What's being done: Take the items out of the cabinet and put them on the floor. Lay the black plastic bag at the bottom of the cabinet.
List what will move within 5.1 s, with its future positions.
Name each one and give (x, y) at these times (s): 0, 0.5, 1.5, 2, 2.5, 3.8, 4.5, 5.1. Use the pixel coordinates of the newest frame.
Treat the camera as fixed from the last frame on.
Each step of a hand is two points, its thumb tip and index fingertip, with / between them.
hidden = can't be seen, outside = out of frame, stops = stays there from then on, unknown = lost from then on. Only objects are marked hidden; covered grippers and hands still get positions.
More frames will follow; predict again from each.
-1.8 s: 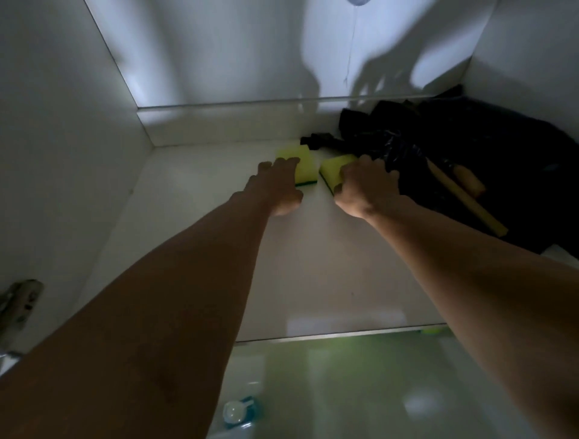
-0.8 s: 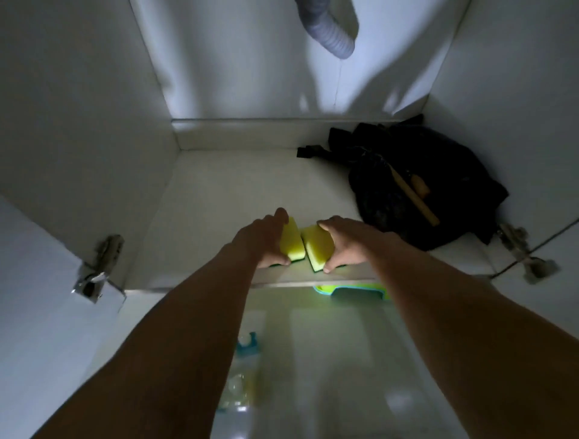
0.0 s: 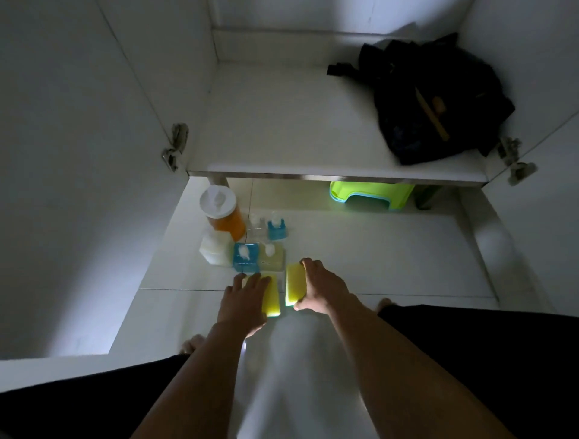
yellow sponge with green scourer: (270, 297) (243, 288) (253, 288) stops
yellow sponge with green scourer: (296, 283) (266, 286) hidden hidden hidden hidden (268, 286) (268, 286)
small hoe with long wooden handle: (429, 111) (429, 111) (429, 111) (429, 111) (419, 97) (414, 80) (398, 220) (388, 309)
garden trowel with wooden handle: (439, 105) (439, 105) (439, 105) (439, 105) (434, 101) (489, 65) (462, 239) (452, 294)
left hand: (266, 316)/(267, 277) (228, 319)/(239, 288) (372, 174)/(362, 143) (429, 137)/(434, 122) (432, 121)/(425, 114) (433, 84)/(426, 103) (421, 254)/(433, 281) (409, 334)/(410, 339)
right hand: (294, 309)/(303, 264) (265, 309)/(268, 277) (451, 151)/(456, 140) (449, 112)/(450, 114) (441, 96)/(441, 107) (504, 70)/(493, 86) (481, 258)/(480, 288) (465, 327)/(459, 328)

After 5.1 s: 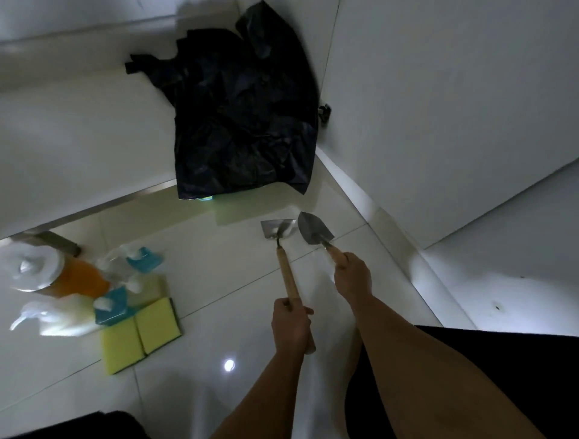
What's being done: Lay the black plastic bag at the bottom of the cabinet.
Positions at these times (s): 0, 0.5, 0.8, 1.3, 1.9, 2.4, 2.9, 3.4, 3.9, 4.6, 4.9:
small hoe with long wooden handle: (289, 279) (303, 247) (308, 248) (310, 245) (314, 239) stops
garden trowel with wooden handle: (324, 241) (332, 218) (331, 212) (329, 206) (325, 204) stops
black plastic bag: (244, 113) (244, 113) (244, 113) (244, 113) (244, 113) (244, 113) (228, 111) (207, 58) (220, 90) (221, 115) (209, 122)
left hand: (293, 298)/(297, 301) (309, 256)/(312, 262) (316, 252)/(308, 244) (320, 247)/(307, 242) (263, 216)/(254, 209) (197, 146)/(183, 139) (177, 144)/(175, 151) (115, 48)/(114, 36) (188, 101)/(170, 105) (184, 131)/(159, 116) (166, 126)/(141, 138)
right hand: (340, 264)/(337, 267) (347, 235)/(351, 238) (343, 231)/(350, 230) (331, 228)/(342, 222) (301, 192)/(307, 193) (290, 123)/(327, 119) (280, 74)/(279, 69) outside (238, 46)/(260, 36) (270, 99)/(281, 95) (246, 134)/(273, 116)

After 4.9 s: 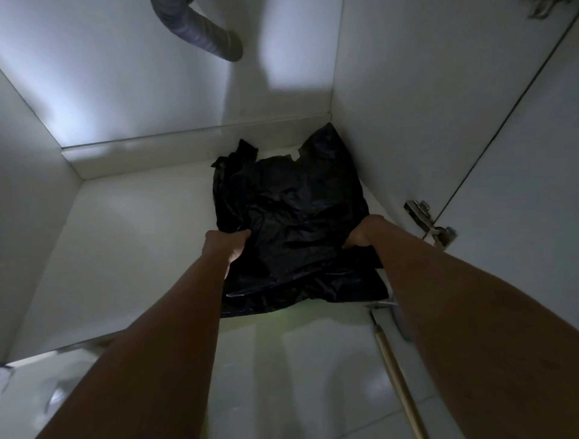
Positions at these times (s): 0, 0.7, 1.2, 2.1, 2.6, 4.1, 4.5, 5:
black plastic bag: (294, 226) (284, 282) (293, 399) outside (311, 429) (304, 438) stops
left hand: (250, 231)/(220, 238) (203, 293)/(216, 296) outside outside outside outside/(271, 402) outside/(252, 389) outside
right hand: (335, 245)/(365, 224) (343, 309)/(347, 302) outside outside (389, 427)/(398, 423) (327, 436)/(343, 387) outside/(343, 378) outside/(365, 436)

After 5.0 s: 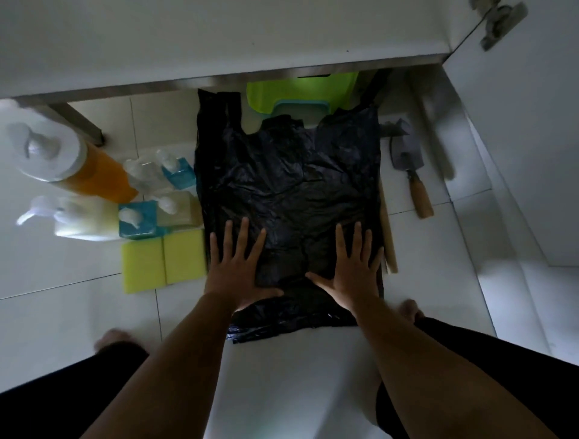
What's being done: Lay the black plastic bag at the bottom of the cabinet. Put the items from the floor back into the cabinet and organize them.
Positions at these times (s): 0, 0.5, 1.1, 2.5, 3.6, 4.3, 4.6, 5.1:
large pump bottle of amber liquid: (81, 167) (81, 167) (81, 167) (81, 167) (65, 165) outside outside outside
left hand: (285, 291)/(260, 231) (279, 316)/(253, 240) (282, 257)/(257, 206) (73, 246)/(17, 204) (30, 205)/(33, 166) (25, 32)/outside outside outside
right hand: (305, 275)/(342, 228) (305, 299)/(349, 238) (291, 246)/(332, 199) (136, 205)/(180, 155) (31, 192)/(49, 125) outside outside outside

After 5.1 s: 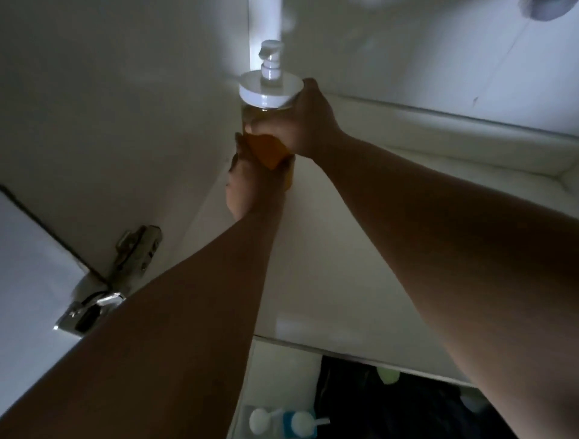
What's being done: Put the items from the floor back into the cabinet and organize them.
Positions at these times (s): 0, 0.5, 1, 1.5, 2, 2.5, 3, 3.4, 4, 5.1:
large pump bottle of amber liquid: (270, 131) (261, 96) stops
white square pump bottle: outside outside outside outside outside outside (228, 306) (244, 199) (241, 129) (238, 129)
left hand: (292, 153)/(240, 132) (288, 144)/(261, 126) (272, 169)/(255, 144) outside/(100, 417) outside outside (274, 354)/(217, 314) (263, 226)/(223, 203) (254, 173)/(243, 152) outside
right hand: (243, 117)/(286, 92) (252, 94)/(277, 92) (273, 97)/(286, 106) outside/(270, 423) outside outside/(151, 402) (223, 335)/(268, 250) (242, 212)/(267, 167) (249, 145)/(261, 125) outside

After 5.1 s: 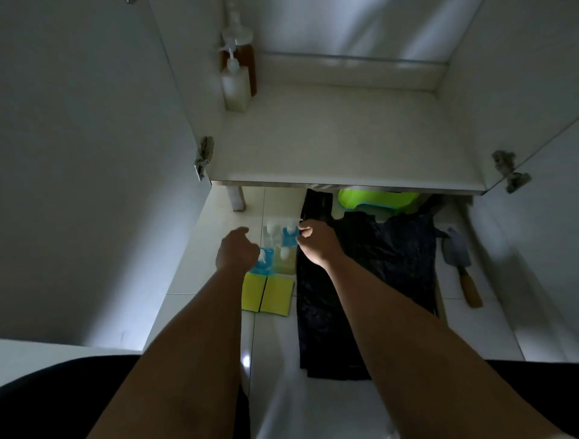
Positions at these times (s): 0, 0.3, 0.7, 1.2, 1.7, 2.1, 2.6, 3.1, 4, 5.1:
small clear bottle: (272, 235) (272, 235) (271, 233) (271, 197) (256, 137) (251, 135) (224, 118) (226, 111) (220, 112) (226, 110)
small pump bottle of blue liquid: (290, 235) (290, 235) (289, 233) (294, 196) (286, 133) (278, 137) (246, 113) (238, 102) (230, 101) (236, 100)
left hand: (250, 247)/(245, 226) (259, 250)/(251, 237) (269, 239)/(267, 226) (273, 204)/(265, 188) (264, 140)/(252, 126) (254, 141)/(242, 130) (242, 133)/(218, 127) (239, 121)/(221, 120) (242, 126)/(224, 117) (254, 254)/(243, 236)
right hand: (301, 239)/(299, 229) (303, 246)/(307, 235) (289, 239)/(287, 235) (289, 204)/(291, 198) (283, 137)/(287, 123) (264, 138)/(278, 129) (236, 119)/(246, 103) (235, 113)/(239, 96) (235, 109)/(229, 99) (306, 242)/(307, 228)

